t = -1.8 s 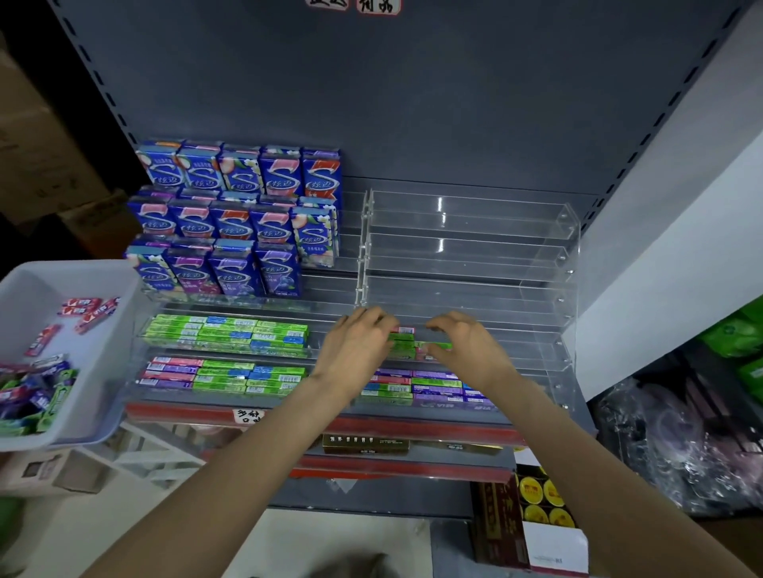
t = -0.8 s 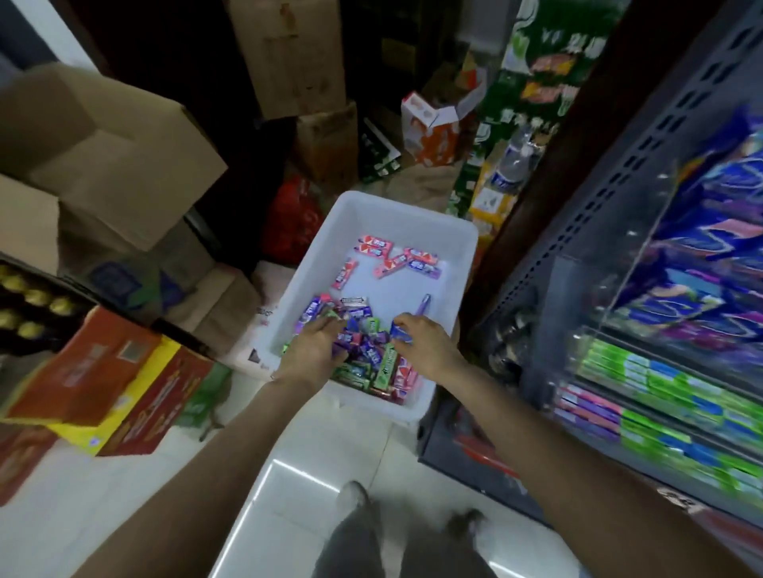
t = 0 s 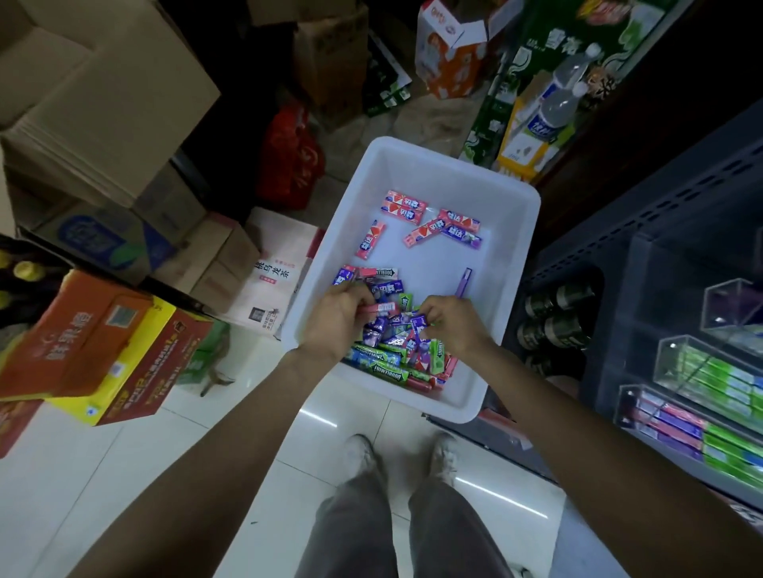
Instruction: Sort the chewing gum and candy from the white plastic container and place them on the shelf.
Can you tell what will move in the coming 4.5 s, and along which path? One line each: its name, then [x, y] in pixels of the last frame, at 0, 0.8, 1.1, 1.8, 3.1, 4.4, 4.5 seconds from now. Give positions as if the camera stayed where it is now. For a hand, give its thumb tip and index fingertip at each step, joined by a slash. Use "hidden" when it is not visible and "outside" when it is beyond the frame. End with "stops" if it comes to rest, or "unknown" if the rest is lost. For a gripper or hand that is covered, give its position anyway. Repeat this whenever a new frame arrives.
pink gum stick pack: [379, 309] [563, 302] outside outside outside outside outside
green Doublemint gum pack: hidden [528, 296] [719, 347] outside outside outside outside
purple gum stick pack: [417, 321] [550, 259] outside outside outside outside outside
left hand: [367, 309]/[367, 305] [543, 295]/[549, 271] outside outside outside outside outside
right hand: [422, 336]/[420, 318] [556, 264]/[565, 256] outside outside outside outside outside

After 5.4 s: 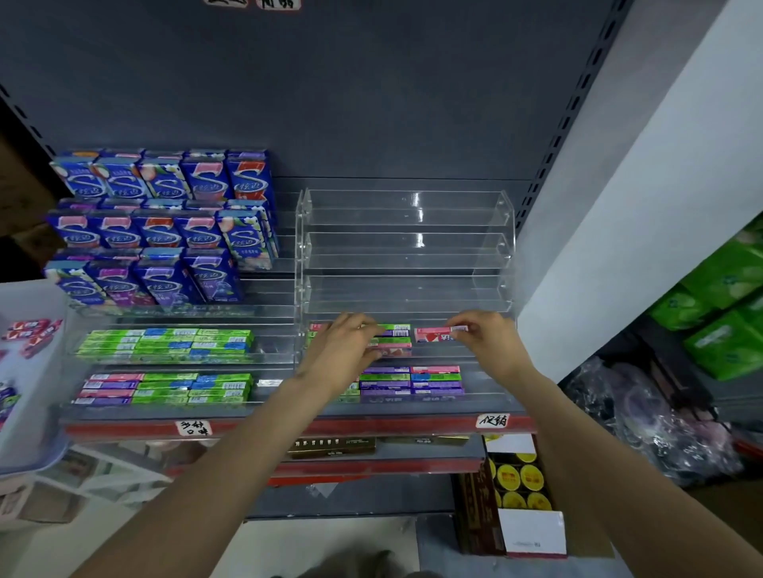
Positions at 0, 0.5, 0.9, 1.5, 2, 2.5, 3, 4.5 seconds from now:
pink gum stick pack: [440, 334] [429, 347] stops
pink watermelon gum pack: outside outside outside outside outside [2, 359] [18, 351] outside
pink watermelon gum pack: [39, 340] [39, 340] [39, 340] [39, 340] [39, 340] [36, 345] [36, 351] [58, 311]
left hand: [382, 347]/[385, 319] [376, 344]/[385, 322] [372, 334]/[375, 313] [16, 359]/[25, 350] outside outside outside/[10, 343] [9, 291]/[17, 290]
right hand: [455, 329]/[446, 323] [429, 346]/[423, 338] [414, 334]/[409, 322] [45, 349]/[40, 347] outside [44, 337]/[38, 324] [47, 336]/[47, 331] [66, 310]/[48, 307]

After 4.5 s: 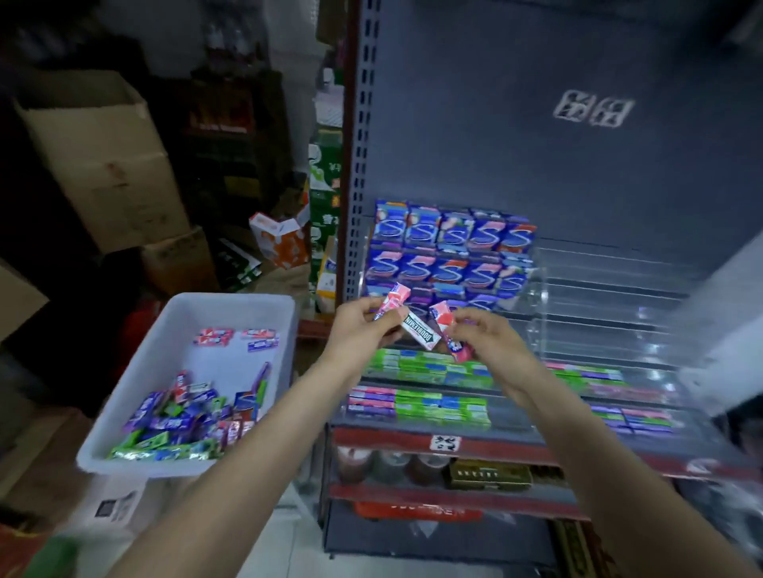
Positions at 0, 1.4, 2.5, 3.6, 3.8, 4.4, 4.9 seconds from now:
pink watermelon gum pack: [392, 301] [635, 334] [643, 346] [675, 359] [662, 366] [650, 372] [670, 370]
pink watermelon gum pack: [451, 330] [640, 385] [650, 384] [650, 384] [650, 384] [650, 384] hidden
white Doublemint gum pack: [418, 329] [650, 357] [645, 373] [645, 379] [645, 379] [645, 379] hidden
left hand: [404, 310]/[404, 310] [636, 341]/[628, 339] [619, 345]/[637, 343] [623, 371]/[614, 340] [623, 380]/[616, 332] [617, 380]/[612, 331] [588, 355]/[579, 334]
right hand: [442, 329]/[438, 326] [651, 379]/[633, 378] [657, 369]/[645, 366] [676, 360]/[670, 351] [670, 368]/[658, 360] [655, 382]/[643, 371] [612, 362]/[600, 350]

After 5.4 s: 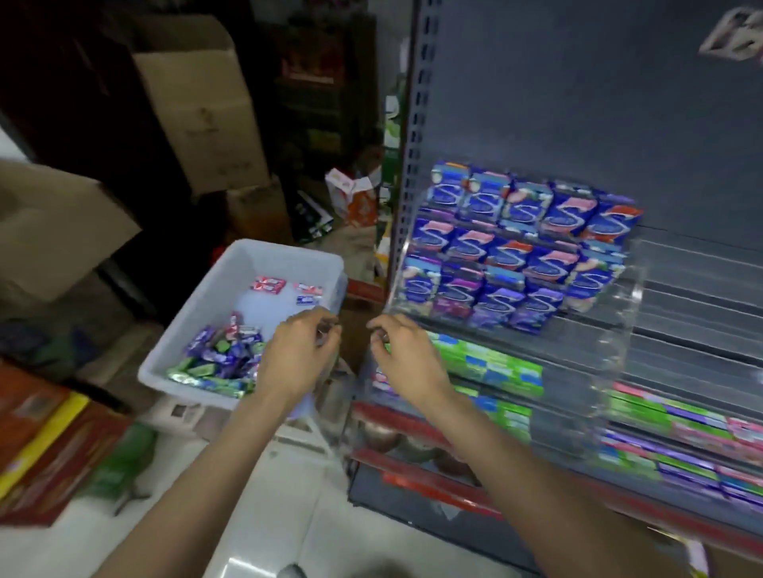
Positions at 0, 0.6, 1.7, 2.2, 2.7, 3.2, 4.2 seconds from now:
blue and red Stride gum box: hidden hidden [270, 345] [280, 336] [276, 301] [302, 244] [631, 316]
light blue Stride gum box: hidden hidden hidden hidden [224, 309] [220, 217] [592, 250]
left hand: [334, 331]/[335, 326] [221, 362]/[228, 328] [230, 363]/[242, 333] [249, 353]/[255, 343] [225, 299]/[221, 298] [227, 230]/[229, 232] [575, 268]/[565, 251]
right hand: [377, 334]/[370, 324] [253, 349]/[257, 328] [268, 329]/[278, 317] [278, 316]/[293, 317] [275, 299]/[268, 302] [282, 239]/[302, 224] [656, 309]/[676, 280]

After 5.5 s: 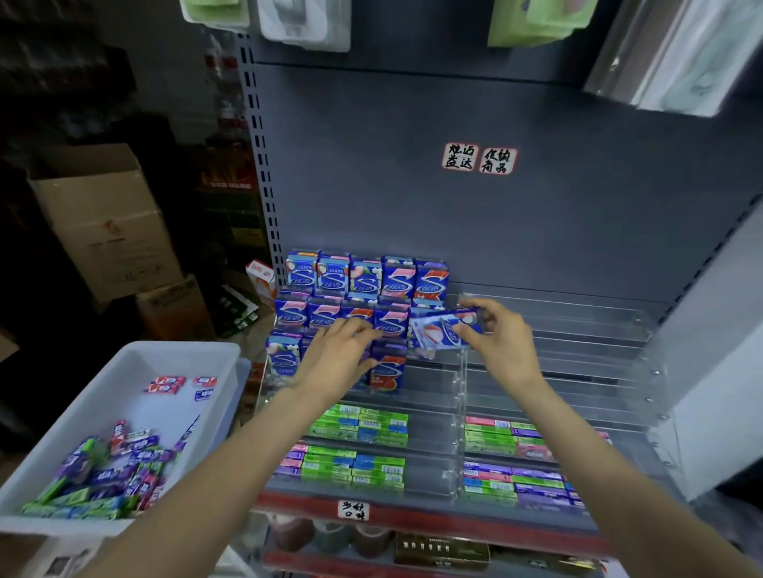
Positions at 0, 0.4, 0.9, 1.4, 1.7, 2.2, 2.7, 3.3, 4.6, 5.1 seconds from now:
light blue Stride gum box: [444, 330] [423, 362] [413, 363] [421, 363] stops
green Doublemint gum pack: hidden hidden hidden hidden hidden hidden [123, 434] [145, 363] [483, 375] [514, 368]
purple gum stick pack: hidden hidden hidden hidden hidden hidden [161, 439] [177, 354] [503, 376] [567, 367]
purple gum stick pack: hidden hidden hidden hidden hidden hidden [163, 437] [175, 362] [538, 396] [613, 386]
left hand: [376, 352]/[382, 319] [370, 363]/[383, 330] [370, 352]/[378, 324] [144, 390]/[150, 375] [69, 446]/[78, 437] [107, 468]/[123, 430] [108, 434]/[118, 422] [128, 354]/[140, 343] [488, 382]/[487, 374] [510, 376]/[513, 360]
right hand: [455, 325]/[461, 303] [423, 356]/[417, 327] [411, 361]/[408, 338] [178, 388]/[172, 380] [124, 437]/[131, 426] [145, 461]/[151, 432] [153, 446]/[165, 440] [162, 364]/[165, 363] [504, 393]/[506, 387] [582, 382]/[579, 375]

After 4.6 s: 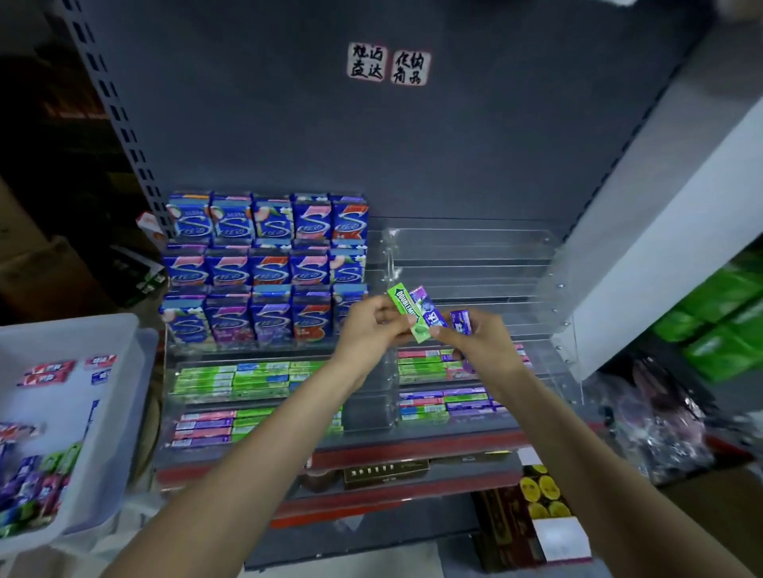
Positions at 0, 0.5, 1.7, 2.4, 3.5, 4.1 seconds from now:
green Doublemint gum pack: [409, 312] [439, 300] [419, 334] stops
purple gum stick pack: [428, 310] [486, 292] [417, 286] [419, 323] [410, 325] [410, 325]
purple gum stick pack: [461, 325] [526, 305] [487, 308] [464, 304] [413, 318] [413, 318]
left hand: [414, 319]/[412, 310] [436, 309]/[438, 292] [420, 281]/[424, 251] [421, 319]/[424, 307] [394, 333]/[384, 301] [391, 333]/[383, 303]
right hand: [430, 327]/[432, 321] [500, 305]/[497, 299] [466, 300]/[462, 298] [470, 303]/[458, 293] [428, 320]/[414, 308] [426, 329]/[420, 311]

